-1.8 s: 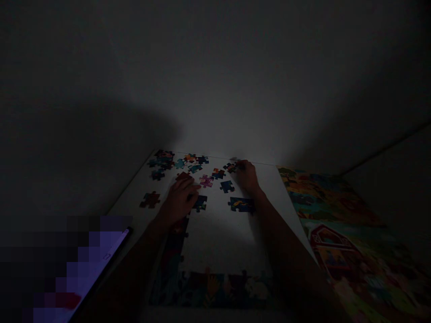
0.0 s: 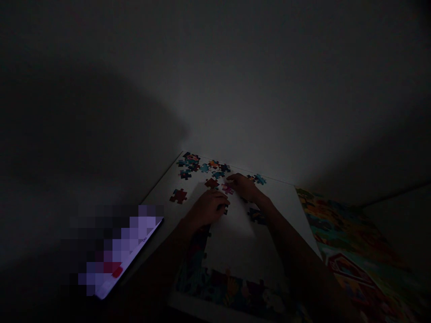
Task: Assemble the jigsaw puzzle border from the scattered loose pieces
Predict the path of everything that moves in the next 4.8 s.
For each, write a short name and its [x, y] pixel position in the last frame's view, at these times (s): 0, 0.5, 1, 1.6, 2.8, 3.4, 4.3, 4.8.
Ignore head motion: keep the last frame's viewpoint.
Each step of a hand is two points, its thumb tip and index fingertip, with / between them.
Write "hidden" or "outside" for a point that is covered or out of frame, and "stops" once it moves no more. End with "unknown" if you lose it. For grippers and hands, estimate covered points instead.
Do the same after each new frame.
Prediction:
navy puzzle piece with pale spots: [225, 168] [225, 168] [225, 168] [225, 168] [231, 173] stops
right hand: [230, 183]/[226, 179] [219, 183]/[217, 180] [214, 189]/[217, 183] [228, 171]/[225, 168] [237, 178]/[229, 173] [245, 171]/[239, 167] [263, 180]/[258, 178] [266, 162]/[261, 160]

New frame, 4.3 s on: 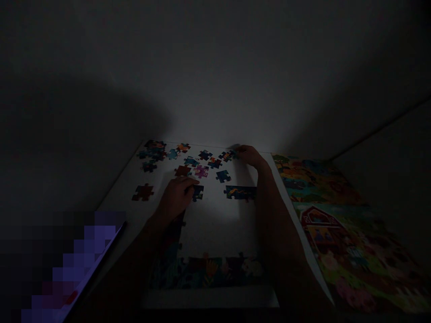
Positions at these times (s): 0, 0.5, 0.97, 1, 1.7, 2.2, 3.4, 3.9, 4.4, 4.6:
blue edge puzzle piece: [223, 176] [223, 176] [223, 176] [223, 176] [223, 176] [223, 176] [220, 175] [218, 179] [213, 186] [210, 191]
right hand: [238, 154]/[233, 154] [235, 135]/[231, 133] [263, 138]/[257, 135] [266, 143]/[260, 141] [265, 257]/[255, 241] [228, 175]/[230, 166] [226, 180]/[230, 176] [224, 184]/[227, 176] [218, 192]/[214, 179] [214, 192]/[214, 183]

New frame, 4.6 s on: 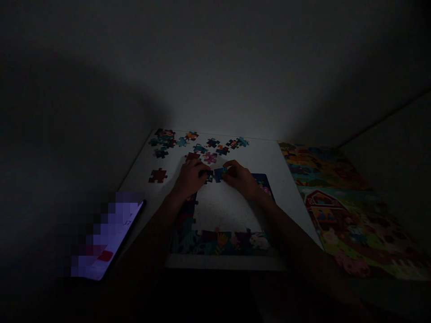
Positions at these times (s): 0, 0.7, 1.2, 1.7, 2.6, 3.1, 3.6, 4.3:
blue edge puzzle piece: [220, 174] [237, 163] [244, 161] [245, 163] stops
right hand: [223, 176]/[223, 168] [239, 161]/[240, 158] [247, 160]/[247, 157] [248, 161]/[248, 157] [209, 145]/[206, 142] [191, 136]/[192, 134] [192, 138]/[195, 138] [169, 139]/[162, 133]

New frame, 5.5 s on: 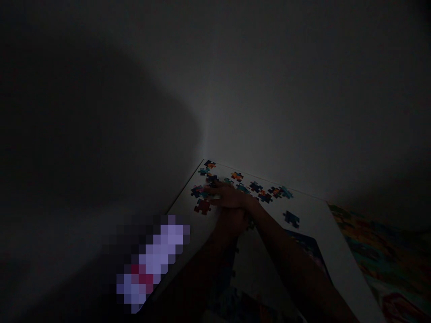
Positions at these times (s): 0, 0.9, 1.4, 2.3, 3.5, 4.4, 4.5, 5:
dark blue and orange edge puzzle piece: [210, 164] [210, 164] [209, 163] [237, 177] [260, 224] [256, 221] stops
left hand: [245, 213]/[247, 197] [247, 213]/[248, 208] [250, 212]/[247, 192] [246, 211]/[249, 211] stops
right hand: [210, 203]/[203, 191] [216, 184]/[217, 176] [212, 168]/[208, 168] [233, 176]/[236, 176] [261, 222]/[259, 216] [260, 222]/[257, 215] [259, 222]/[257, 216] [263, 219]/[256, 219]

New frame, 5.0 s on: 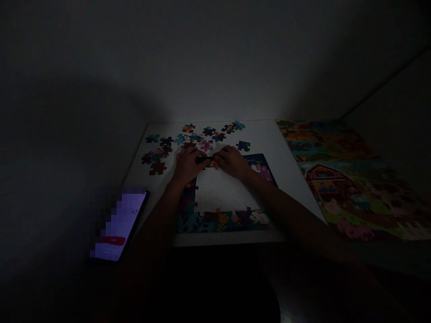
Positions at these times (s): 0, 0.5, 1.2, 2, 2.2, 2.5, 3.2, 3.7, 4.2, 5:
blue edge puzzle piece: [243, 146] [242, 145] [242, 146] [239, 146] [234, 151] [225, 158] [222, 161] [224, 160] stops
left hand: [207, 161]/[205, 157] [206, 161]/[205, 157] [203, 159]/[203, 157] [214, 165]/[216, 164] stops
right hand: [215, 157]/[212, 161] [247, 141]/[243, 137] [244, 149]/[247, 142] [242, 144]/[245, 142] [237, 148]/[239, 147] [229, 155]/[230, 155] [228, 157]/[225, 158] [231, 157]/[227, 154] [237, 166]/[232, 158] [238, 165]/[229, 158]

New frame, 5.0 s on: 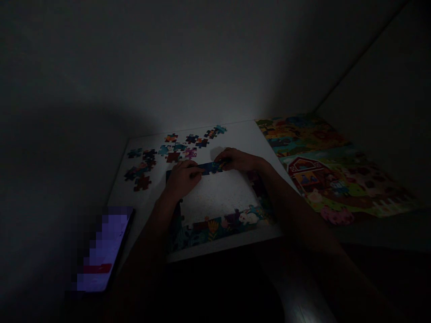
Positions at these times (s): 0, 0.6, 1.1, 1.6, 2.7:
left hand: [198, 174]/[204, 171] [201, 173]/[205, 171] [207, 173]/[213, 168] [212, 174]/[216, 167] [213, 177]/[217, 170]

